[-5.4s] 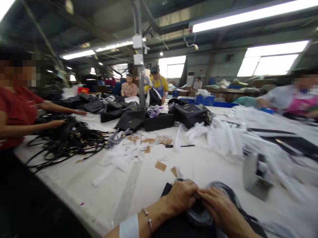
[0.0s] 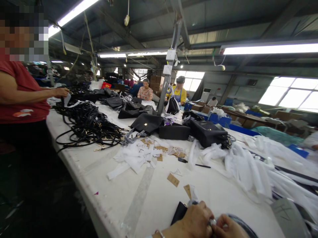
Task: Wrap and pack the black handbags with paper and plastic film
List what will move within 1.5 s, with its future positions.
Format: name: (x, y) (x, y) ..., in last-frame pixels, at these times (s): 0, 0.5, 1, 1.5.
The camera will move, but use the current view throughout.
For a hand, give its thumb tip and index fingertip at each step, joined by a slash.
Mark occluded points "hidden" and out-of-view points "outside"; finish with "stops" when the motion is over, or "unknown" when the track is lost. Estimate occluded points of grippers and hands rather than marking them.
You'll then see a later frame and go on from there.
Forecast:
black handbag with plastic-wrapped handles: (204, 231) (205, 229) (204, 232) outside
left hand: (213, 232)/(213, 219) (210, 229)/(210, 217) (210, 232)/(210, 210) (206, 200)/(206, 184)

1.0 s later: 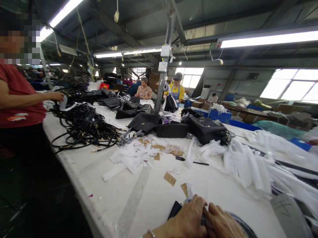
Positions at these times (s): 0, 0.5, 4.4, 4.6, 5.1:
black handbag with plastic-wrapped handles: (201, 231) outside hidden (212, 232) outside
left hand: (207, 232)/(208, 209) (202, 199)/(202, 184) unknown

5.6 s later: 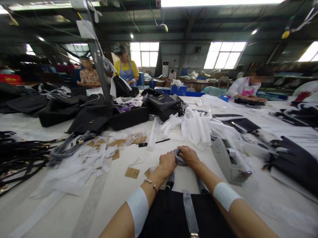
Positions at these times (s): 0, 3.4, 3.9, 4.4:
black handbag with plastic-wrapped handles: (183, 217) (177, 202) outside outside
left hand: (175, 161)/(172, 156) (166, 235)/(165, 227) (171, 232)/(165, 237) outside

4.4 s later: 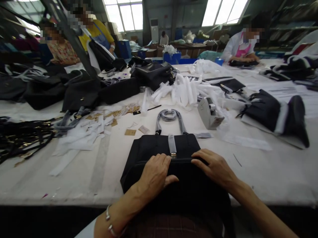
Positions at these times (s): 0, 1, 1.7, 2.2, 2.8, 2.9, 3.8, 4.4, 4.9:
black handbag with plastic-wrapped handles: (174, 178) (163, 170) (161, 170) (171, 159) (178, 145) (171, 153) (169, 170) (173, 171) (162, 174)
left hand: (178, 178)/(170, 161) (164, 158)/(153, 155) (111, 187)/(106, 176) (118, 170)/(124, 158) (137, 166)/(143, 151) (135, 163)/(135, 149) (134, 157)/(136, 153) (138, 160)/(139, 158) (124, 155)/(126, 153)
right hand: (193, 159)/(192, 158) (180, 153)/(187, 158) (143, 201)/(140, 170) (158, 161)/(149, 145) (199, 145)/(201, 139) (185, 165)/(187, 162) (208, 162)/(208, 157) (202, 155)/(211, 150) (214, 157)/(217, 152)

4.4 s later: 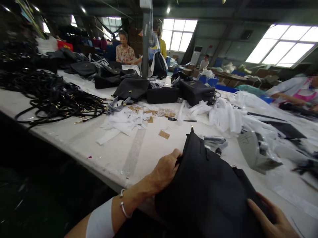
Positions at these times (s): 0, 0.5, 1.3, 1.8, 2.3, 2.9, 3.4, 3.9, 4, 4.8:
black handbag with plastic-wrapped handles: (211, 195) (191, 192) (212, 202) (262, 190) outside (253, 167) (223, 156) (222, 178) (220, 180) (199, 163)
left hand: (182, 163)/(183, 162) (164, 152)/(164, 151) (237, 167)/(228, 164) (268, 134)/(259, 131) outside/(273, 119) (264, 126)/(251, 131) (209, 101)/(202, 105) (232, 128)/(228, 129) (231, 132)/(226, 131) (221, 132)/(214, 132)
right hand: (252, 196)/(258, 195) (275, 205)/(272, 202) outside/(278, 228) (267, 222)/(299, 193) outside/(297, 199) outside/(239, 219) (300, 206)/(282, 170) outside/(297, 208) (315, 209)/(287, 201) unknown

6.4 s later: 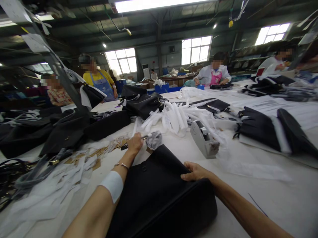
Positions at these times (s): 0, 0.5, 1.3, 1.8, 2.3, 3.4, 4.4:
black handbag with plastic-wrapped handles: (161, 195) (156, 202) (158, 203) (156, 210) (155, 212) (147, 226) (154, 226)
left hand: (142, 141)/(141, 138) (133, 134)/(136, 130) (132, 151)/(134, 152) (91, 199)/(107, 205) (154, 161)/(155, 156) (173, 210)/(168, 199) (160, 206)/(157, 196)
right hand: (181, 178)/(184, 172) (180, 175)/(187, 171) (180, 176)/(182, 174) (182, 190)/(186, 191) (179, 190)/(187, 191) (196, 177)/(195, 195) (165, 193)/(162, 180)

